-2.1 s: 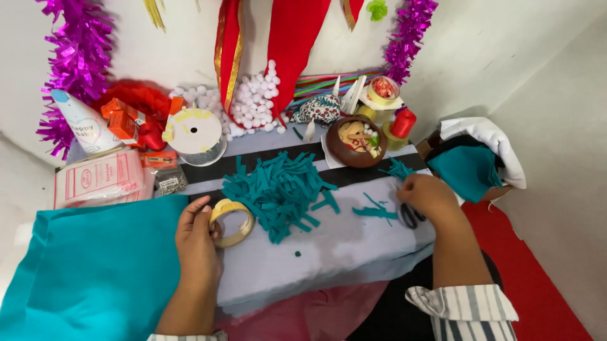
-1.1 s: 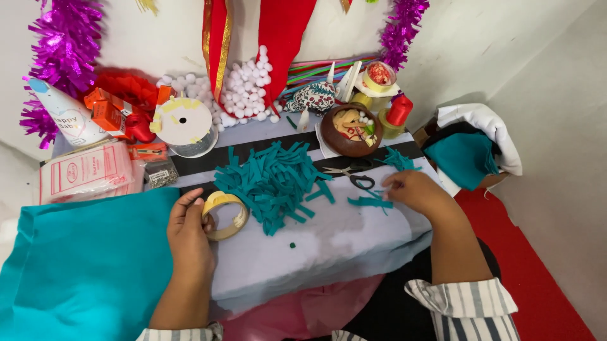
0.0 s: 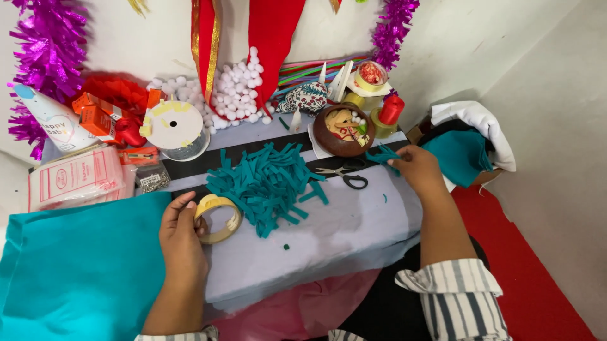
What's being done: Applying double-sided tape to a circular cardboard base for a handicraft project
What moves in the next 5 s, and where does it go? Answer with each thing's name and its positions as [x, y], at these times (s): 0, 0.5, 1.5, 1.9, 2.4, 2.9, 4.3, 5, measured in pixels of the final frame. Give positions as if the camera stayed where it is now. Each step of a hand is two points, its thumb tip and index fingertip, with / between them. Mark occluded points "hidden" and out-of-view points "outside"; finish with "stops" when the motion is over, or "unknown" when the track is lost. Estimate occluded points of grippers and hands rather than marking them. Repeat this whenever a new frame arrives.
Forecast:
yellow double-sided tape roll: [218, 220] [219, 220] [213, 226] [215, 229] [219, 229] [208, 229] [211, 235] [213, 235]
ribbon spool with white cardboard discs: [176, 129] [176, 129] [176, 129] [176, 129] [176, 129] [164, 123] [286, 252] [286, 252]
large pile of teal fabric strips: [264, 184] [264, 184] [264, 184] [245, 187] [235, 192] [235, 192] [233, 183] [216, 175]
left hand: [191, 205]/[194, 193] [192, 207]/[195, 195] [182, 212]/[182, 199] [187, 213]/[187, 200] [189, 215]/[189, 203] [175, 214]/[172, 201] [182, 221]/[181, 211] [185, 223]/[185, 210]
right hand: [392, 164]/[396, 158] [381, 197]/[389, 199] [327, 192]/[319, 175] [258, 218]/[259, 164] [220, 169]/[217, 154] [189, 108]/[196, 112] [232, 194]/[217, 173] [248, 133]/[244, 124]

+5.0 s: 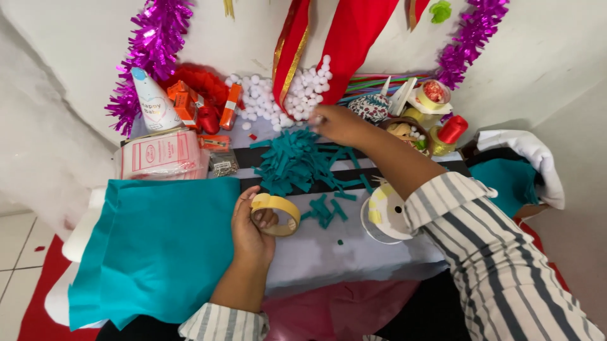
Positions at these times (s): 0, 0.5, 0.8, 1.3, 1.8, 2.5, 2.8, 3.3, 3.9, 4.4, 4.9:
yellow double-sided tape roll: [275, 215] [274, 215] [276, 214] [277, 213] [277, 213] [276, 212] [273, 213] [274, 212] [274, 210] [276, 213] [287, 219]
ribbon spool with white cardboard discs: [390, 214] [390, 214] [390, 214] [390, 214] [390, 214] [390, 214] [390, 214] [390, 214] [390, 214] [369, 214] [345, 188]
small cluster of teal fabric strips: [325, 209] [325, 209] [325, 209] [325, 209] [325, 209] [309, 177] [301, 162] [287, 135] hidden hidden hidden
left hand: [254, 198]/[255, 187] [253, 198]/[255, 188] [254, 198]/[255, 188] [255, 197]/[257, 188] [255, 197]/[257, 187] [252, 195]/[254, 186] [250, 196]/[250, 187] [251, 195]/[253, 187] [253, 193]/[256, 185] [255, 194]/[258, 187] [269, 194]/[273, 186]
right hand: [314, 132]/[311, 123] [346, 159]/[338, 147] [327, 162]/[321, 151] [306, 138]/[301, 134] [344, 167]/[346, 159] [293, 232]/[296, 202] [314, 209]/[308, 204] [295, 137]/[284, 127] [351, 191]/[347, 150] [364, 228]/[352, 157] [339, 211]/[342, 196]

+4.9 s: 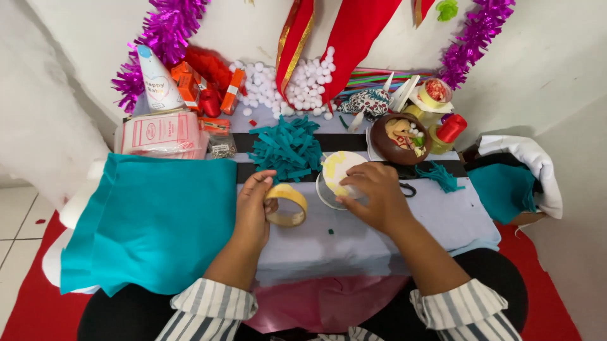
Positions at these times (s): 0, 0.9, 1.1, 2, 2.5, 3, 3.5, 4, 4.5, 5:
yellow double-sided tape roll: [285, 206] [290, 206] [291, 206] [291, 206] [292, 206] [293, 208] [292, 207] [296, 213] [298, 214] [307, 220]
ribbon spool with white cardboard discs: [343, 177] [336, 175] [336, 175] [336, 175] [336, 175] [337, 175] [329, 174] stops
left hand: [269, 180]/[273, 173] [279, 185]/[284, 178] [280, 185]/[284, 177] [278, 184]/[284, 177] [281, 185]/[287, 178] [282, 186]/[288, 179] [280, 186]/[286, 179] [287, 191]/[294, 182] [289, 193]/[298, 185] [299, 204]/[307, 174]
right hand: [337, 200]/[341, 185] [343, 187]/[345, 186] [327, 188]/[329, 184] [341, 185]/[336, 177] [325, 190]/[330, 184] [330, 187]/[330, 191] [322, 206]/[327, 193] [321, 197]/[325, 192] [321, 196]/[326, 195] [326, 190]/[324, 190]

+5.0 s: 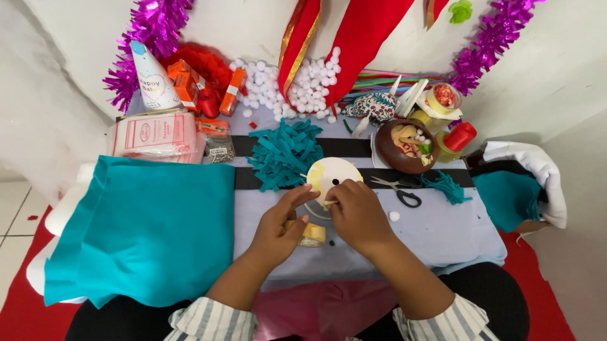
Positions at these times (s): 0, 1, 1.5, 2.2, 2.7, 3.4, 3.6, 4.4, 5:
ribbon spool with white cardboard discs: [334, 184] [333, 185] [331, 185] [328, 196] stops
left hand: [304, 218]/[312, 187] [302, 217]/[311, 187] [302, 217]/[312, 190] [305, 212]/[319, 195] stops
right hand: [332, 202]/[330, 202] [364, 181]/[371, 159] [358, 183]/[363, 154] [348, 210]/[354, 182] [357, 213]/[364, 184] [361, 207]/[364, 181] [363, 222]/[378, 183] [355, 219]/[338, 204] [346, 225]/[379, 197]

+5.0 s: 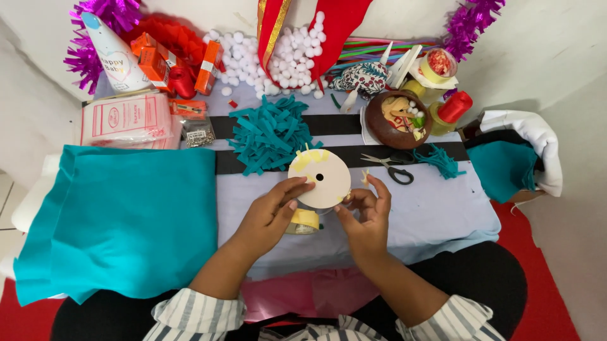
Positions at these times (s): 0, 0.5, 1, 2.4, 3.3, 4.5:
right hand: [335, 207]/[369, 176] [340, 204]/[365, 178] [343, 205]/[356, 173] [352, 200]/[350, 189] [333, 156]/[328, 144] [326, 155]/[342, 126]

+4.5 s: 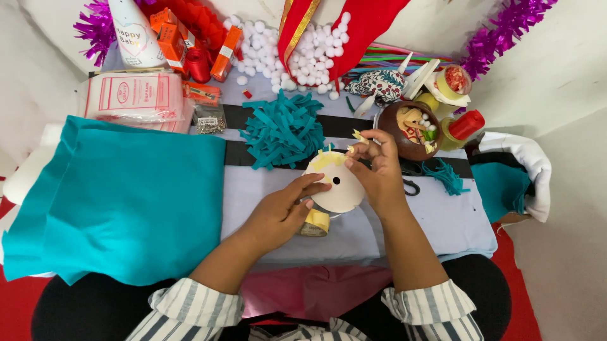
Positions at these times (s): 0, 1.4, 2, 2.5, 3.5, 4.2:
left hand: [309, 203]/[326, 175] [307, 203]/[325, 177] [306, 203]/[323, 178] [307, 204]/[325, 178] [310, 211]/[325, 187] [310, 209]/[327, 191]
right hand: [344, 159]/[362, 132] [341, 155]/[336, 135] [341, 157]/[341, 153] [337, 155]/[343, 135] [326, 159]/[326, 151] [356, 148]/[353, 151]

